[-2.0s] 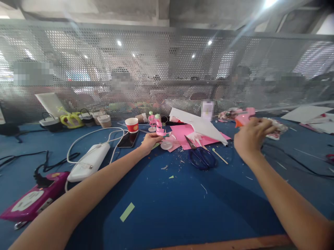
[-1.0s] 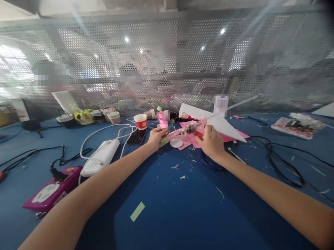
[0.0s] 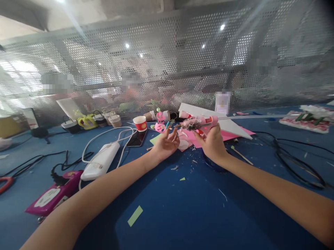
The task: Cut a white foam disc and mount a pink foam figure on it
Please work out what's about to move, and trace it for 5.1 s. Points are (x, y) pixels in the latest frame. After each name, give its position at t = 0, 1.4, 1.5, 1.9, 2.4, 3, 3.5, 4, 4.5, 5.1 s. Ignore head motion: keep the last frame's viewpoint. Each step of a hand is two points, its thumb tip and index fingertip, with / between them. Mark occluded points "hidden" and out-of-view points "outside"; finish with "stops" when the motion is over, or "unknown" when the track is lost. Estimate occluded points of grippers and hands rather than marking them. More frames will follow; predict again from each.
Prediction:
pink hot glue gun: (201, 123) (200, 124) (200, 124) (200, 123) (200, 124) (200, 124) (205, 130) (201, 131) stops
pink foam figure with green top: (160, 127) (160, 127) (160, 127) (160, 127) (160, 127) (157, 125) (165, 126) (169, 128) stops
left hand: (170, 128)/(171, 128) (170, 127)/(173, 129) (170, 127)/(174, 129) (170, 127)/(173, 129) (170, 127)/(173, 129) (168, 126)/(167, 125) (176, 133)/(173, 132) (179, 134)/(177, 132) stops
right hand: (196, 132)/(207, 122) (197, 132)/(205, 125) (197, 132)/(206, 125) (198, 131)/(206, 124) (197, 132)/(205, 124) (197, 131)/(205, 126) (206, 135)/(212, 131) (206, 136)/(208, 134) (206, 137)/(207, 134) (208, 137)/(208, 134)

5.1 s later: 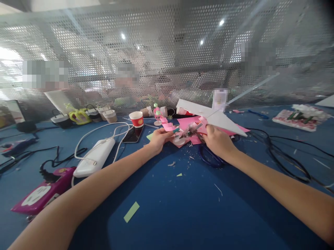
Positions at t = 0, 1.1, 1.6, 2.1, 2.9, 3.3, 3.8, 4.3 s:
pink hot glue gun: (197, 127) (197, 124) (275, 100) (282, 142) (274, 137) stops
pink foam figure with green top: (166, 124) (168, 125) (169, 126) (170, 125) (177, 128) stops
left hand: (175, 131)/(175, 129) (177, 133)/(176, 130) (178, 134)/(177, 131) (179, 133)/(178, 129) (181, 136)/(181, 134) stops
right hand: (205, 134)/(205, 131) (208, 128)/(204, 124) (267, 108)/(263, 110) (229, 121)/(238, 115) (179, 148)/(180, 128) stops

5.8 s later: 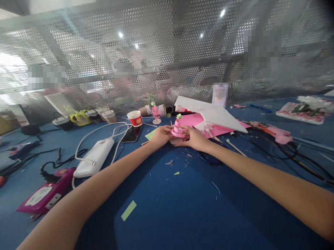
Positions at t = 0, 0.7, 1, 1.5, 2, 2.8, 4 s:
pink foam figure with green top: (178, 128) (175, 126) (168, 122) (160, 111) (153, 101) (145, 95) (165, 123)
white foam disc: (176, 141) (176, 141) (172, 136) (163, 127) (152, 120) (147, 116) (170, 138)
folded light green paper: (150, 135) (150, 135) (150, 135) (150, 135) (149, 136) (148, 138) (205, 151)
left hand: (177, 137)/(178, 135) (177, 136)/(177, 133) (173, 130)/(173, 128) (164, 123)/(163, 120) (158, 115)/(157, 113) (151, 109)/(148, 108) (171, 133)/(169, 132)
right hand: (177, 146)/(178, 128) (177, 145)/(181, 125) (190, 126)/(198, 112) (195, 129)/(196, 118) (167, 141)/(164, 132) (152, 152)/(151, 134) (207, 126)/(209, 123)

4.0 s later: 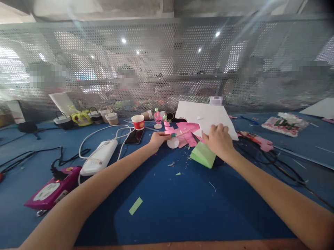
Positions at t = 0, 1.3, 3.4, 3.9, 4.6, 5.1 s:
pink foam figure with green top: (168, 128) (173, 134) (171, 132) (171, 131) (172, 132) (173, 134)
folded light green paper: (203, 155) (198, 158) (186, 150) (179, 166) (206, 132) (181, 162)
right hand: (206, 133)/(207, 130) (190, 161)/(190, 141) (199, 156)/(204, 162) (195, 161)/(201, 170) (209, 138)/(211, 148) (196, 159)/(203, 167)

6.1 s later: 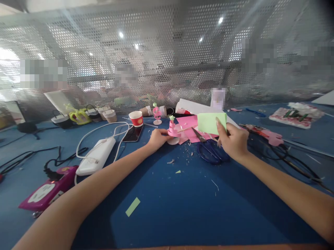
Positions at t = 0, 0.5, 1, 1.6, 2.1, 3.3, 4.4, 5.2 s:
folded light green paper: (212, 123) (214, 122) (192, 143) (207, 125) (181, 156) (188, 141) (180, 153) (194, 135)
right hand: (216, 127)/(219, 139) (218, 126)/(220, 137) (203, 145)/(210, 153) (209, 133)/(217, 147) (199, 152)/(202, 156) (200, 144)/(203, 150) (197, 154)/(200, 157) (204, 141)/(210, 149)

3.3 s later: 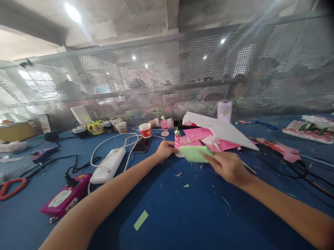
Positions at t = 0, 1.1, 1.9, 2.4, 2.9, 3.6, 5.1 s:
folded light green paper: (196, 153) (189, 165) (202, 148) (220, 135) (194, 164) (200, 150) (192, 165)
right hand: (209, 157)/(212, 163) (206, 167)/(210, 170) (212, 154)/(219, 162) (221, 144)/(225, 154) (211, 160)/(219, 167) (212, 159)/(221, 167) (209, 166)/(220, 173)

